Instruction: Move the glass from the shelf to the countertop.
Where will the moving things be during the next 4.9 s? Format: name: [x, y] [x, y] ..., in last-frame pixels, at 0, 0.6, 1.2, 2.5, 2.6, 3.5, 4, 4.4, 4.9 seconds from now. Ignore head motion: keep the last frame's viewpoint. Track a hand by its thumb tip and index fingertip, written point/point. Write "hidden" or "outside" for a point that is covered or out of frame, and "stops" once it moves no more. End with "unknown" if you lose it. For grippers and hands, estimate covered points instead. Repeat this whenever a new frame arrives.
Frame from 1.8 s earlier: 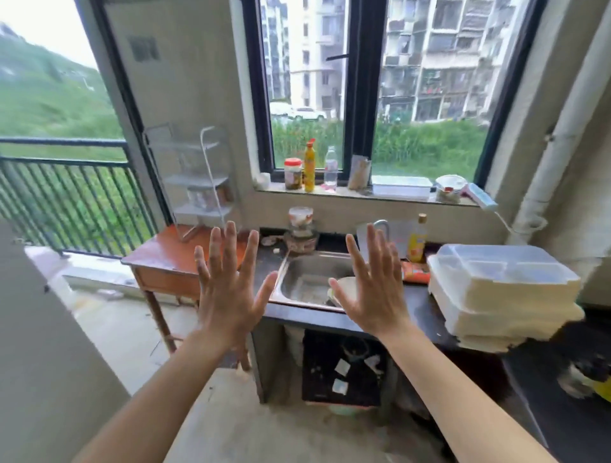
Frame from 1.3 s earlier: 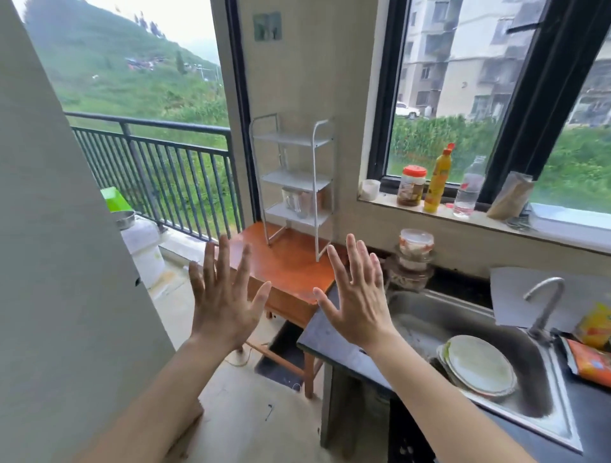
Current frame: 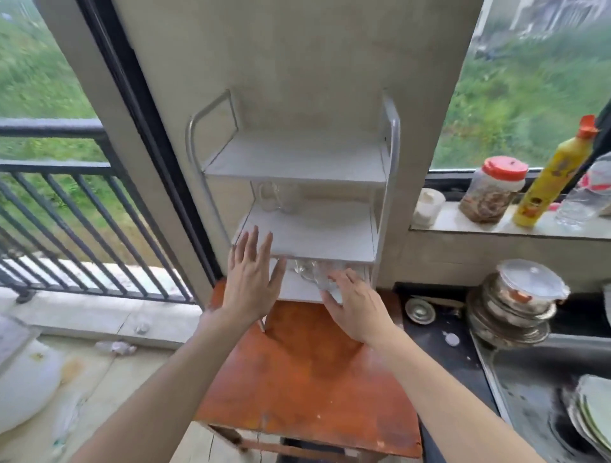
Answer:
grid-patterned glass mug: [278, 195] [278, 195] [258, 202] hidden hidden hidden hidden hidden hidden
left hand: [283, 259]/[269, 234] [286, 217]/[258, 193] [271, 219]/[276, 237] unknown
right hand: [325, 291]/[328, 276] [294, 285]/[301, 279] [318, 289]/[314, 299] unknown

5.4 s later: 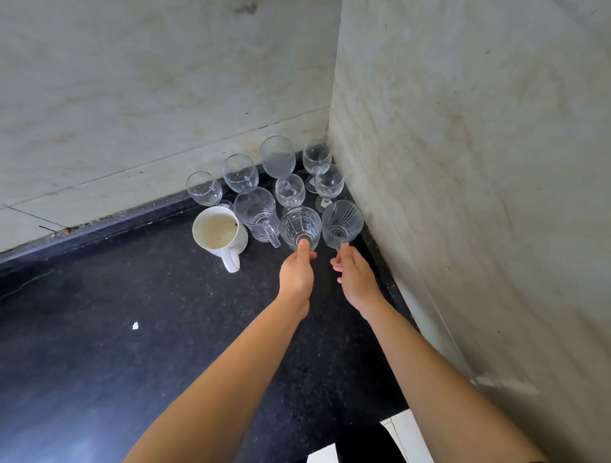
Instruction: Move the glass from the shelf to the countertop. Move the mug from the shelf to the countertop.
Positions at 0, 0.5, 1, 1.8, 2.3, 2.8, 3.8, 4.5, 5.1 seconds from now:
left hand: [303, 241]/[320, 257] [274, 235]/[282, 252] outside unknown
right hand: [345, 244]/[331, 261] [343, 234]/[360, 227] outside unknown

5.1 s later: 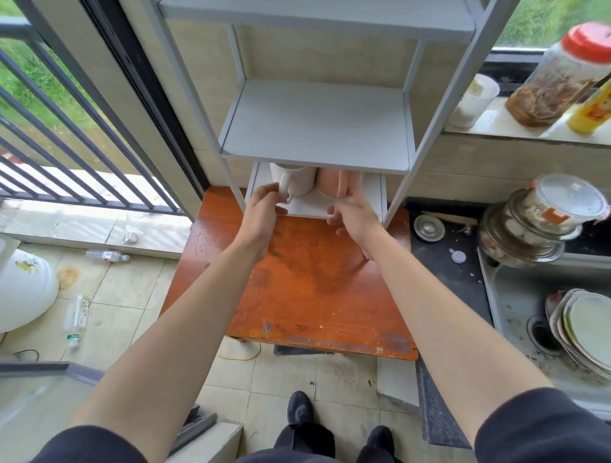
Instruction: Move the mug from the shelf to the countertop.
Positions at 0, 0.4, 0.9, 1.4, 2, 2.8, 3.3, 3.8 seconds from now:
white ceramic mug: [292, 180] [287, 212] [378, 276] outside hidden hidden hidden hidden
salmon-pink ceramic mug: [339, 182] [341, 212] [449, 301] outside hidden hidden hidden hidden
left hand: [283, 199]/[287, 188] [287, 243]/[289, 255] [366, 309]/[374, 324] outside unknown
right hand: [337, 208]/[336, 191] [345, 233]/[335, 251] [440, 339]/[425, 348] outside unknown

